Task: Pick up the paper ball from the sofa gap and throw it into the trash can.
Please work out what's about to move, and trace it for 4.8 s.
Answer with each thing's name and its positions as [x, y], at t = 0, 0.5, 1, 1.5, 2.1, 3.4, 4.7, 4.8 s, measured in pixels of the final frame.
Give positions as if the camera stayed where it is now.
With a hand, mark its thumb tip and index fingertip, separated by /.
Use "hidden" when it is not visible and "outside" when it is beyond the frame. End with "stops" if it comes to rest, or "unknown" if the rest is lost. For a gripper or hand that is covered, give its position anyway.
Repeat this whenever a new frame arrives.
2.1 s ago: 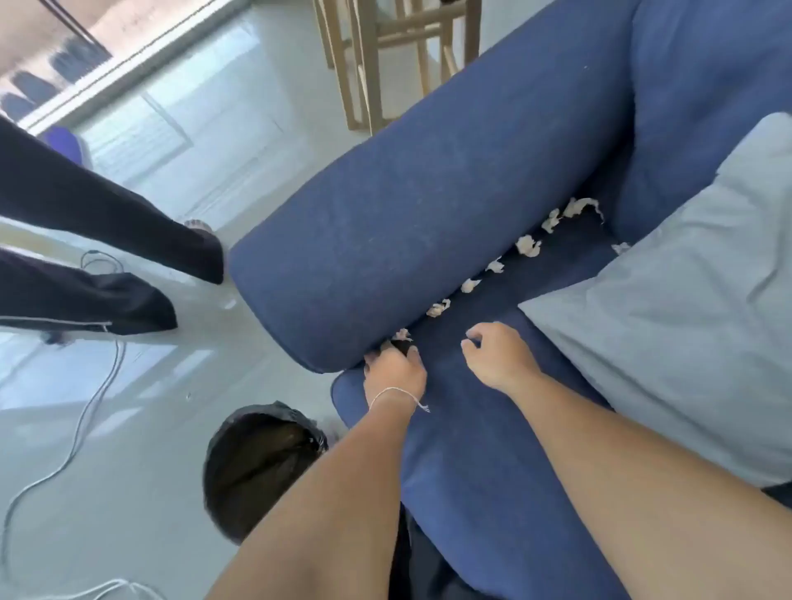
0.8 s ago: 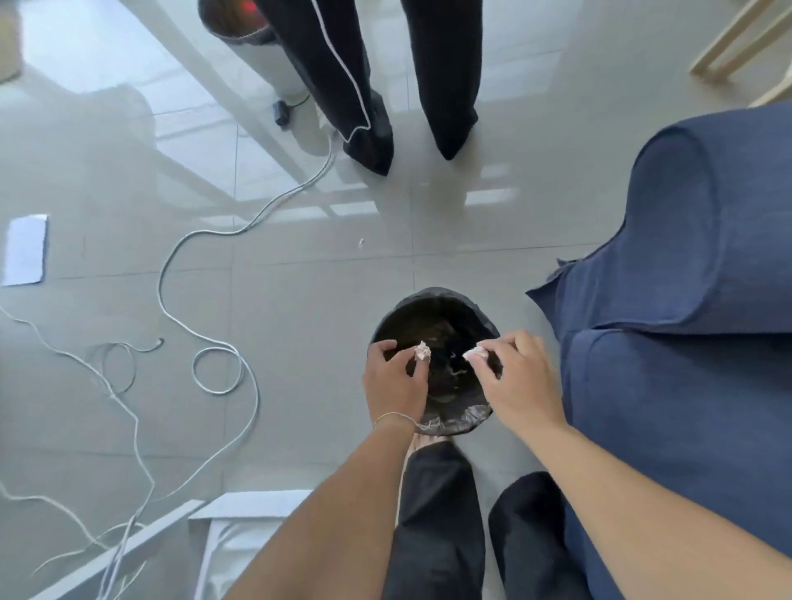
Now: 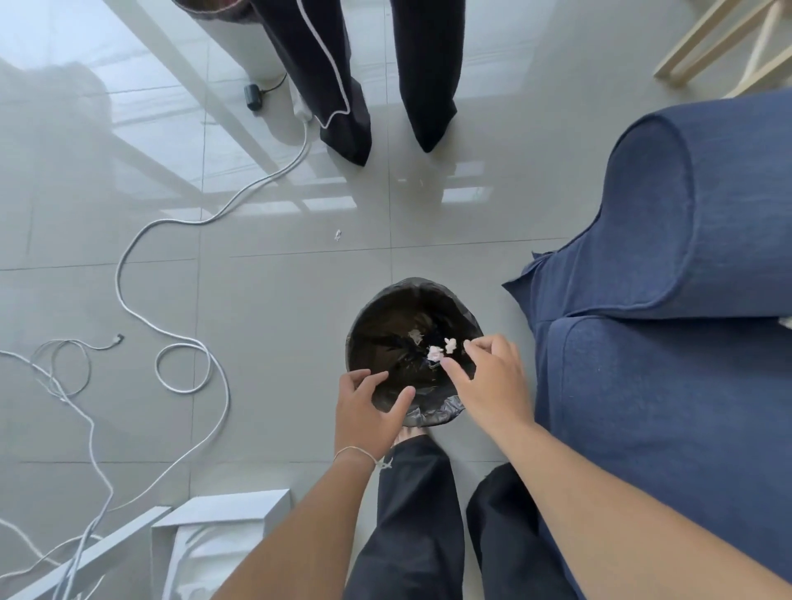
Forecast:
small white paper ball: [789, 322] [789, 322] [789, 322] [788, 322] [730, 330] [415, 335] hidden hidden
small white paper ball: outside outside outside outside [744, 340] [445, 334] hidden hidden
left hand: [410, 389]/[390, 374] [554, 385]/[531, 365] outside/[788, 356] outside [747, 330]/[746, 332] [393, 355]/[388, 335] outside outside
right hand: [447, 355]/[464, 343] [634, 358]/[625, 355] outside outside [756, 352]/[764, 348] [448, 338]/[452, 323] outside outside

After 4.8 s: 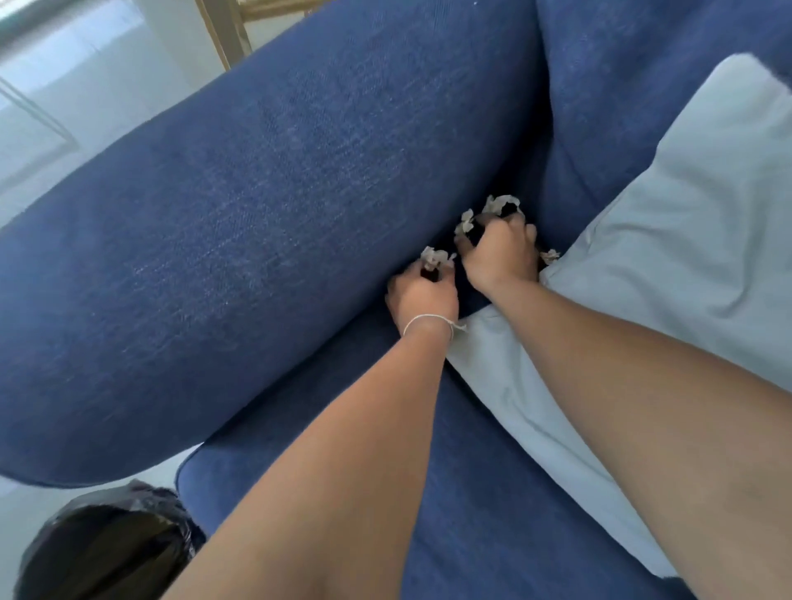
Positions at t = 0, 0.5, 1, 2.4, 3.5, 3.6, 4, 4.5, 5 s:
crumpled white paper ball: [434, 259] [416, 272] [215, 447] hidden hidden hidden hidden hidden hidden
twisted white paper wad: [465, 223] [453, 245] [298, 371] hidden hidden hidden hidden hidden hidden
white paper wad with a long tail: [501, 204] [501, 204] [501, 204] [501, 204] [492, 207] [486, 209] [475, 234] [233, 449] outside
small white paper scrap: hidden [440, 264] [440, 264] [440, 264] [441, 269] [441, 271] [378, 330] [162, 507] outside
left hand: [448, 262]/[438, 264] [416, 284]/[421, 293] [202, 451]/[211, 466] outside/[20, 599] [435, 269]/[433, 278] [434, 269]/[432, 280] [368, 334]/[370, 345] [129, 532]/[145, 520] outside
right hand: [463, 232]/[480, 221] [471, 243]/[467, 246] [327, 363]/[314, 372] [113, 524]/[114, 501] [484, 212]/[481, 215] [481, 216]/[481, 213] [466, 247]/[459, 249] [226, 477]/[226, 480] outside

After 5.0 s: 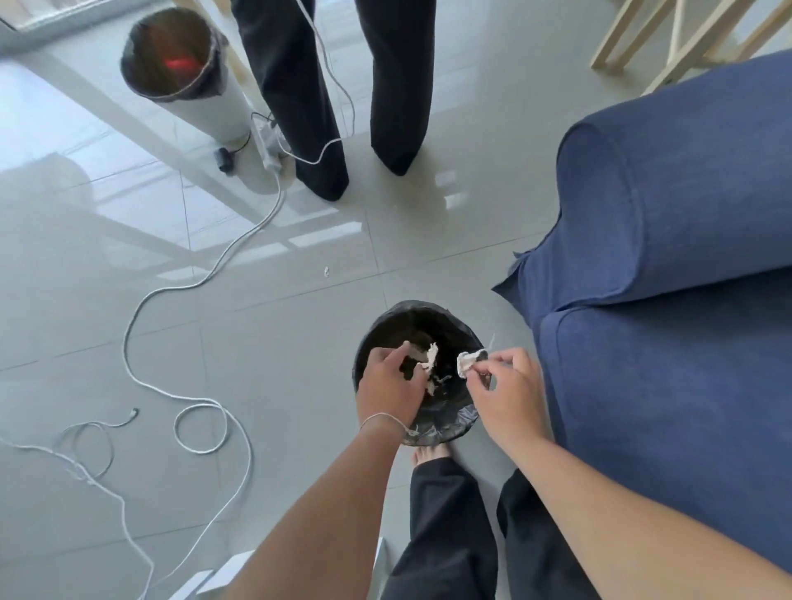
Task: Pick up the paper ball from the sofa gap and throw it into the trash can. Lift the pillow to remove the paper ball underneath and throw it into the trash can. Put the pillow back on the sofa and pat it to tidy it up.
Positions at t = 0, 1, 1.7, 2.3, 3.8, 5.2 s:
small white paper ball: outside outside outside outside [677, 337] hidden
small white paper ball: hidden hidden hidden outside [765, 324] hidden
left hand: [419, 365]/[411, 343] [747, 354]/[729, 317] outside outside [685, 341]/[686, 342] [575, 343]/[570, 328]
right hand: [470, 371]/[473, 370] outside outside outside [761, 330]/[769, 324] [688, 323]/[691, 303]

